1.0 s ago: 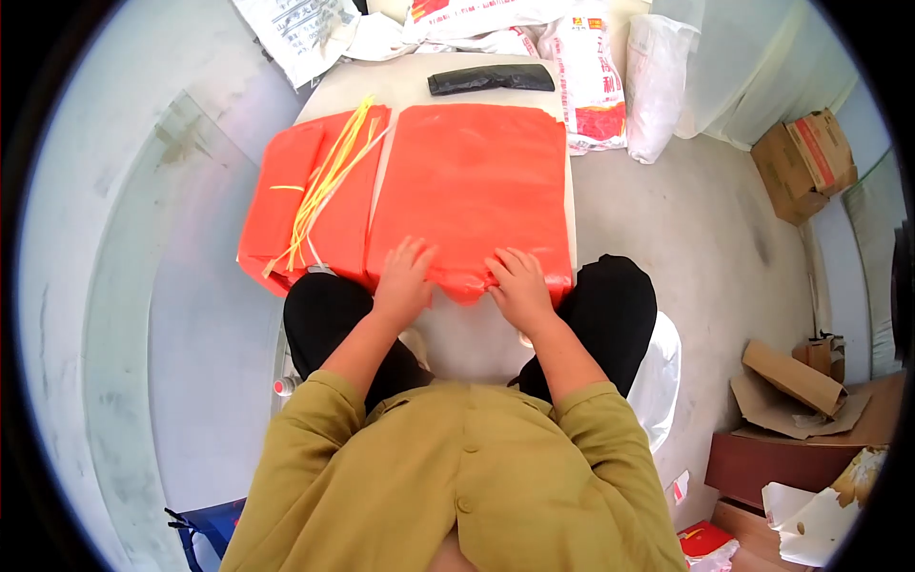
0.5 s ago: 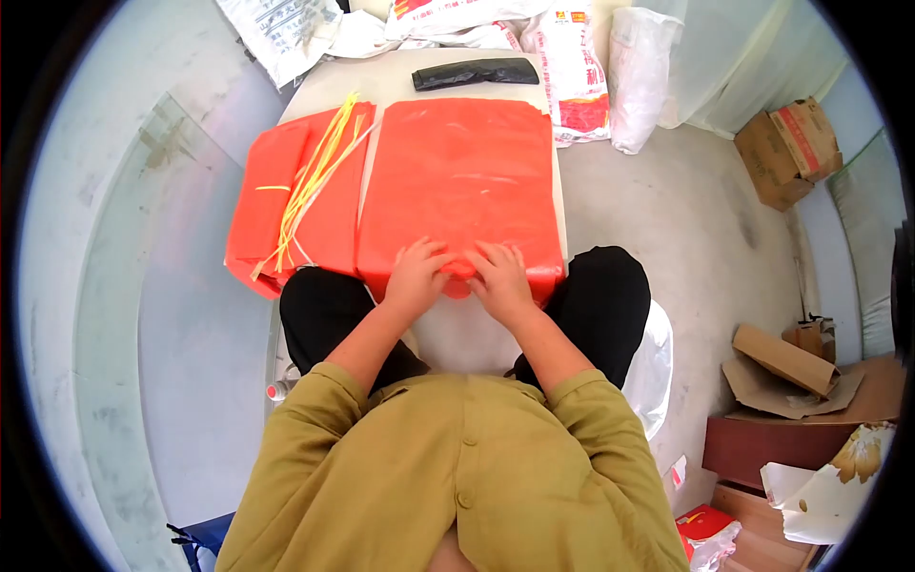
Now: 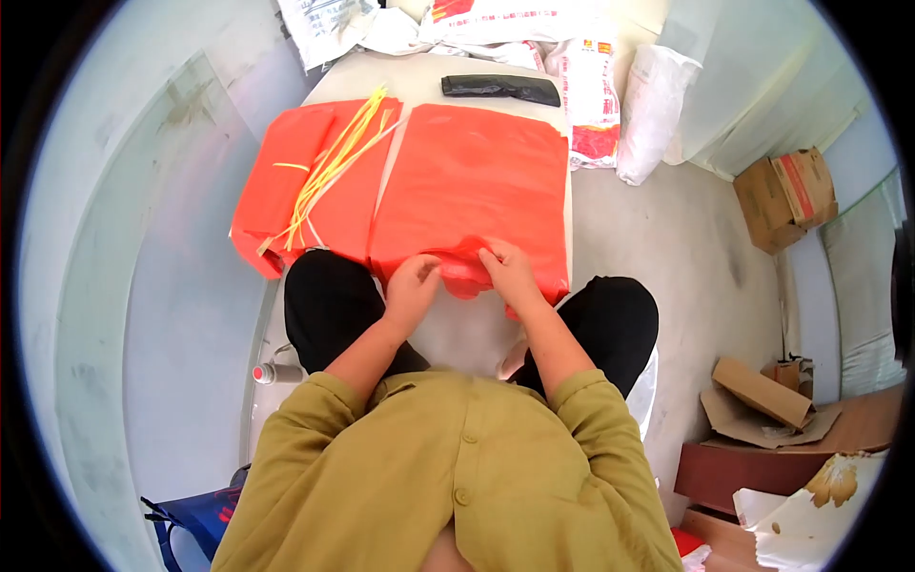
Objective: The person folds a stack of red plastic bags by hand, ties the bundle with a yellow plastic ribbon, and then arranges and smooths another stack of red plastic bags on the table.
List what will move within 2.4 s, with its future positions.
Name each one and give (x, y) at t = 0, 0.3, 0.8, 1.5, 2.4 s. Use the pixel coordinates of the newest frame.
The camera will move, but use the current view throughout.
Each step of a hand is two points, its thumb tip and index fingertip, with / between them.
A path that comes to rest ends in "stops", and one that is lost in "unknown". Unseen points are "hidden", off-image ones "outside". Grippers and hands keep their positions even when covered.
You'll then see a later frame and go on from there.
wide stack of red plastic bags: (473, 194) (477, 194) (480, 194) (476, 189) (457, 214)
left hand: (440, 271)/(438, 257) (443, 254)/(464, 258) (455, 269)/(464, 267) (456, 269)/(462, 274) (461, 270)/(462, 279)
right hand: (481, 252)/(478, 253) (479, 268)/(476, 264) (472, 276)/(479, 247) (460, 231)/(465, 200) (456, 207)/(461, 178)

